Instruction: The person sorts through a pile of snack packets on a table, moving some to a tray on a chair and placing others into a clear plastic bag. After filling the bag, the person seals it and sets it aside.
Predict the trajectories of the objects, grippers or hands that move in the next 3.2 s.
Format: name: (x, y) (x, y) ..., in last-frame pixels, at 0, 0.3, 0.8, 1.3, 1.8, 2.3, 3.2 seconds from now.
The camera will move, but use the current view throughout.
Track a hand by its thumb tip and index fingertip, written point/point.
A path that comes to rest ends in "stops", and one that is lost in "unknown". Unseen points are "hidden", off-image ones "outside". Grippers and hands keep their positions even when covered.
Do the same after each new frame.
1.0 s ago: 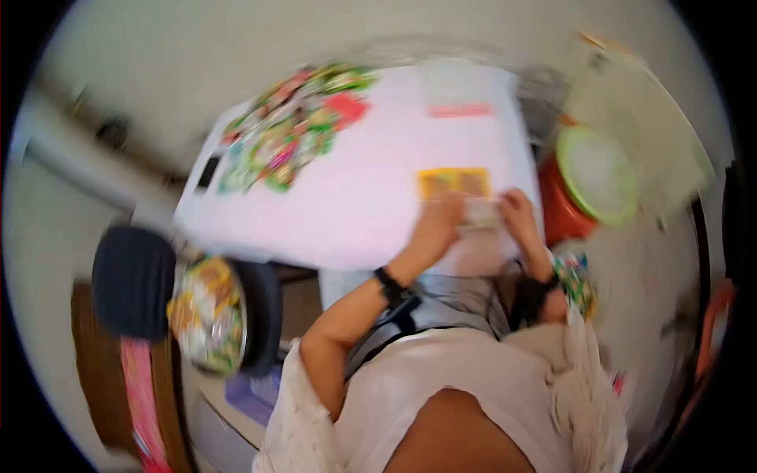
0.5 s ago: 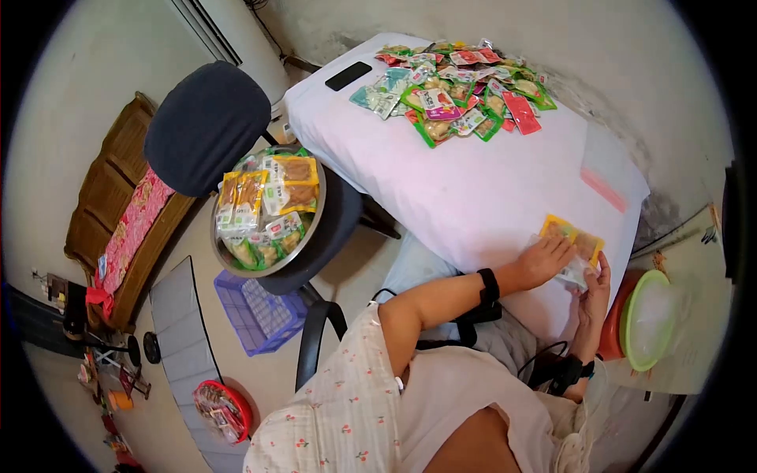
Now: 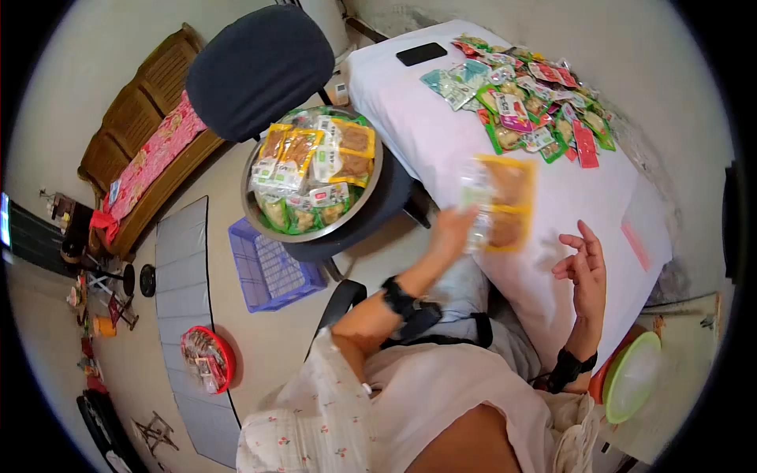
stack of yellow and clear snack packets: (497, 203) (253, 172) (267, 105) (313, 114) (305, 121) (310, 123) (312, 115)
left hand: (474, 208)/(472, 213) (242, 189)/(250, 189) (261, 124)/(255, 109) (301, 122)/(311, 105) (291, 131)/(301, 106) (302, 141)/(310, 116) (390, 194)/(390, 166)
right hand: (577, 248)/(579, 221) (558, 236)/(552, 218) (530, 202)/(523, 193) (515, 208)/(509, 201) (514, 207)/(508, 201) (512, 210)/(506, 204) (514, 239)/(530, 208)

